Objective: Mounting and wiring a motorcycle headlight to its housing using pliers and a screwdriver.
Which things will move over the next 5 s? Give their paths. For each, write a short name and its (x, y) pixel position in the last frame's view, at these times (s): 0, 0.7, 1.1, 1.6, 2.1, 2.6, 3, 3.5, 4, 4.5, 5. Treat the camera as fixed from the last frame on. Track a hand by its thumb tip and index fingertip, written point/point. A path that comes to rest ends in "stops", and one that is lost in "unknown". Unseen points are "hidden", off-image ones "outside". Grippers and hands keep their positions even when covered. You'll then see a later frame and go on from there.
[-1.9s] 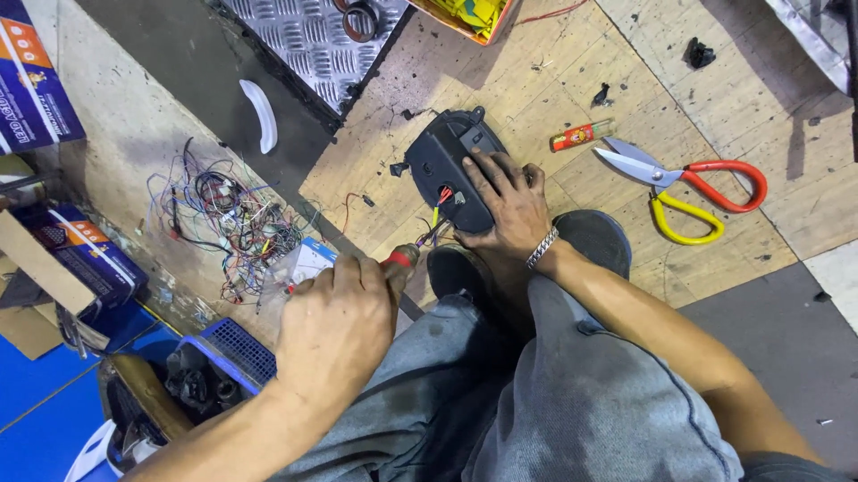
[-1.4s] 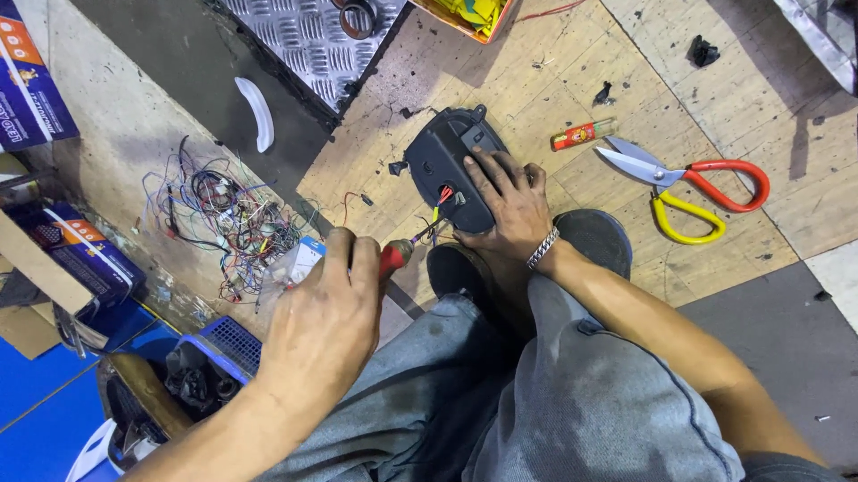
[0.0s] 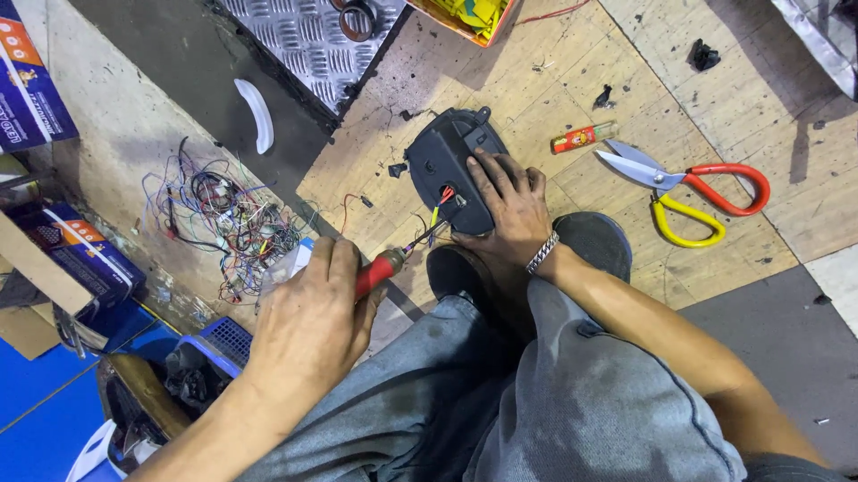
black headlight housing with wires: (453, 167) (454, 166) (455, 166) (454, 165) (454, 166) (453, 164) (452, 164) (451, 163) (435, 175) (370, 180) (370, 180)
red-handled screwdriver: (390, 261) (391, 261) (393, 262) (383, 253) (391, 261) (383, 248) (381, 254) (365, 257) (355, 196) (288, 195) (288, 195)
small metal wire clip: (460, 201) (460, 201) (460, 201) (460, 201) (460, 201) (460, 201) (460, 201) (458, 203) (456, 204) (450, 243) (445, 249)
left hand: (385, 289)/(350, 260) (386, 278)/(355, 262) (386, 291)/(355, 266) (385, 261)/(337, 284) (386, 284)/(352, 266) (380, 257)/(346, 256) (379, 255)/(343, 244) (365, 285)/(345, 268) (364, 208)/(345, 208) (426, 283)/(443, 249) (429, 248)/(425, 238)
right hand: (454, 240)/(470, 158) (452, 240)/(471, 157) (451, 238)/(470, 159) (450, 239)/(472, 158) (450, 239)/(471, 158) (448, 241)/(470, 158) (448, 235)/(468, 167) (458, 203)/(454, 197) (461, 208)/(456, 206) (455, 246)/(459, 236) (460, 248)/(464, 244)

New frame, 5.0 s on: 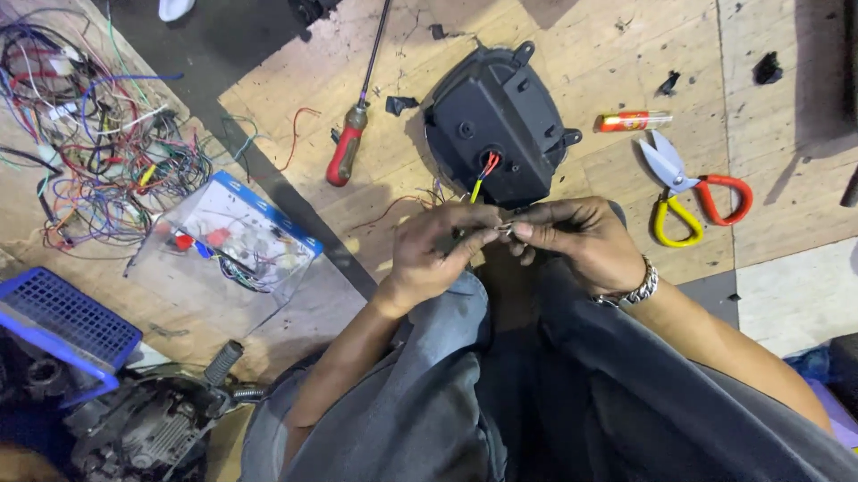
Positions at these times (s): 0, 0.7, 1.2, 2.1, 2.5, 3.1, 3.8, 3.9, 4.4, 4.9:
black headlight housing with wires: (495, 125) (495, 125) (495, 125) (495, 125) (495, 125) (495, 125) (495, 125) (520, 121) stops
small metal wire clip: (504, 229) (503, 236) (510, 229) (504, 233) (507, 240) hidden hidden hidden hidden (498, 197)
small silver screw: hidden hidden hidden (516, 234) (516, 234) (508, 226) (496, 233) (500, 227) (497, 214) (505, 199)
left hand: (495, 227)/(497, 215) (495, 234)/(495, 214) (512, 237)/(508, 219) (504, 238)/(502, 221) (517, 248)/(508, 234) (457, 199)/(448, 190) (485, 192)/(479, 177) (491, 191)/(484, 176) (492, 199)/(476, 177) (492, 202)/(486, 179)
right hand: (515, 229)/(512, 223) (509, 237)/(514, 229) (516, 236)/(525, 230) (517, 242)/(522, 230) (519, 244)/(517, 240) (506, 232)/(518, 217) (505, 241)/(511, 226) (503, 237)/(509, 221) (501, 224)/(509, 208) (501, 205)/(509, 193)

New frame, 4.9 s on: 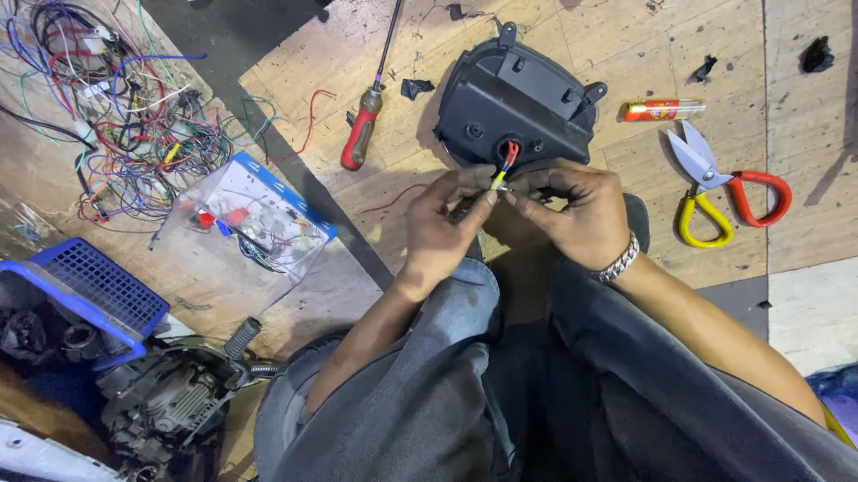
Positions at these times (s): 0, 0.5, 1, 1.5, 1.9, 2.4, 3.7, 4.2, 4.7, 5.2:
black headlight housing with wires: (517, 107) (498, 108) (504, 100) (504, 101) (498, 104) (492, 102) (470, 103) stops
small metal wire clip: (501, 189) (504, 174) (507, 158) (510, 157) (510, 156) hidden hidden hidden hidden (493, 171)
small silver screw: (508, 191) (536, 179) (512, 169) (519, 171) (515, 165) hidden hidden hidden hidden hidden
left hand: (496, 194)/(490, 170) (503, 176)/(497, 164) (501, 165)/(495, 154) (512, 156)/(499, 150) (504, 155)/(495, 149) (505, 162)/(498, 152) (494, 168)/(490, 155) (484, 163)/(482, 157) (489, 174)/(485, 162) (488, 167)/(487, 151)
right hand: (505, 198)/(513, 185) (538, 183)/(548, 165) (515, 175)/(519, 166) (521, 173)/(524, 168) (519, 167)/(526, 163) (510, 163)/(520, 159) (491, 161)/(493, 153) (486, 152)/(493, 148) (486, 152)/(495, 153) (496, 175)/(492, 165)

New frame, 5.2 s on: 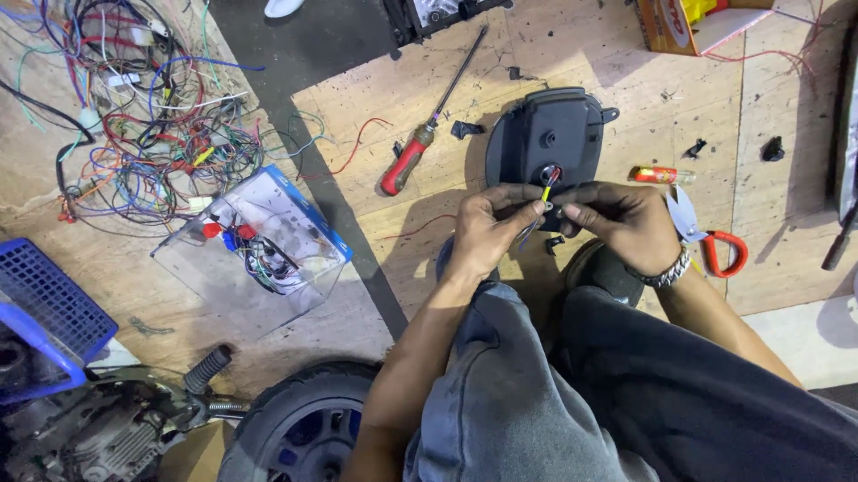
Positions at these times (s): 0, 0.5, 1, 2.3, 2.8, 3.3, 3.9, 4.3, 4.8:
right hand: (558, 209)/(554, 200) (578, 188)/(577, 182) (571, 200)/(574, 190) (560, 203)/(563, 192) (562, 200)/(557, 192) (576, 202)/(565, 200) (580, 200)/(569, 203) (576, 206)/(565, 206) (572, 206)/(551, 188)

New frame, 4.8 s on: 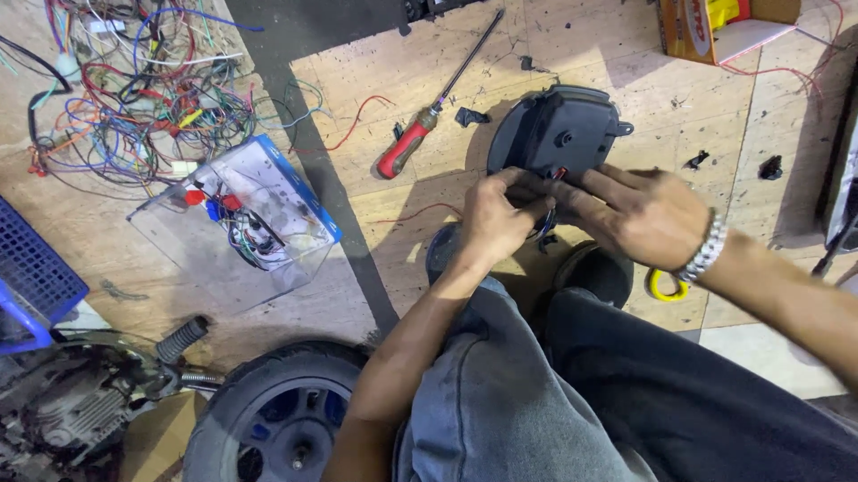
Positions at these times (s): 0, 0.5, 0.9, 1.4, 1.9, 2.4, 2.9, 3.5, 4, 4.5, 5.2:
black headlight housing with wires: (554, 143) (542, 168) (554, 147) (559, 141) (560, 140) (560, 142) (560, 144) (560, 142) (561, 145) (560, 143) (563, 134)
red-handled screwdriver: (428, 118) (427, 126) (717, 130) (648, 331) (623, 309) (597, 290) (594, 280) (595, 279) (584, 278) (587, 268) (563, 271)
small metal wire clip: hidden (561, 201) (558, 199) (563, 196) (563, 194) (563, 196) (563, 199) (563, 198) (563, 200) (563, 197) (557, 183)
left hand: (553, 202)/(547, 191) (551, 204)/(548, 196) (553, 203)/(546, 195) (551, 199)/(535, 194) (549, 195)/(532, 193) (549, 197)/(532, 194) (549, 200)/(530, 197) (552, 198)/(532, 194) (551, 199)/(532, 195) (550, 199)/(533, 196) (551, 281)/(565, 260)
right hand: (575, 207)/(556, 186) (449, 113)/(463, 100) (640, 159)/(637, 145) (598, 275)/(591, 268) (583, 246)/(572, 237) (583, 255)/(572, 237) (571, 259)/(571, 227) (567, 246)/(568, 223) (560, 246)/(560, 230) (558, 232)/(558, 220) (568, 260)/(569, 204)

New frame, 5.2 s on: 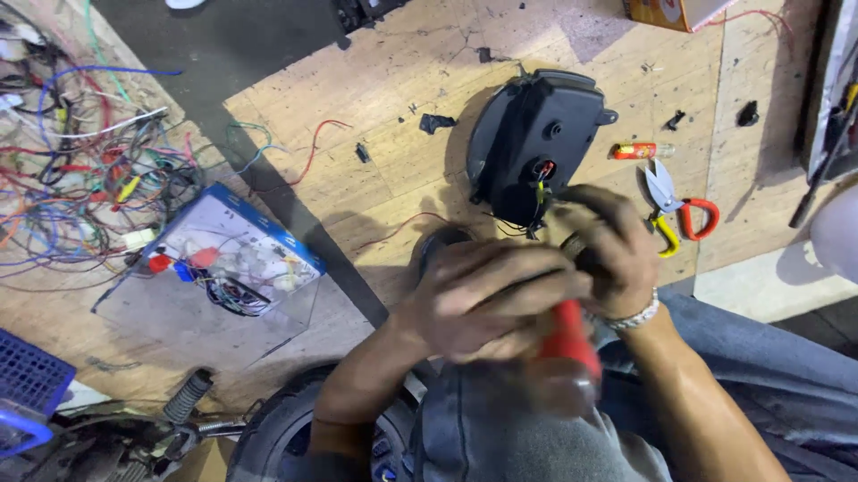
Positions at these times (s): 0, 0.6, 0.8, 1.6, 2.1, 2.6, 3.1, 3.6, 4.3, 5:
black headlight housing with wires: (535, 143) (566, 132) (611, 171) (739, 144) (753, 144) (760, 144) (777, 141) (782, 155) (775, 153) (808, 162)
red-handled screwdriver: (566, 301) (454, 165) (485, 179) (444, 252) (461, 240) (453, 247) (501, 261) (485, 276) (521, 284) (520, 300)
small metal wire clip: (533, 179) (525, 168) (560, 210) (624, 200) (636, 202) (638, 202) (649, 197) (653, 214) (654, 214) (678, 228)
small silver screw: (548, 198) (551, 204) (552, 206) (606, 197) (618, 201) (614, 200) (644, 198) (628, 211) (656, 214) (661, 226)
left hand: (562, 337)/(570, 304) (479, 145)/(468, 148) (505, 152)/(496, 170) (391, 279)/(313, 255) (412, 261)/(344, 236) (400, 269)/(328, 251) (424, 291)/(414, 291) (440, 317)/(421, 276) (480, 337)/(489, 295) (487, 354)/(490, 315)
right hand: (567, 282)/(555, 214) (570, 146)/(589, 112) (615, 188)/(604, 167) (692, 211)/(711, 172) (703, 212)/(721, 179) (705, 212)/(720, 180) (717, 208)/(738, 175) (719, 222)/(760, 180) (717, 219)/(747, 215) (751, 231)/(783, 187)

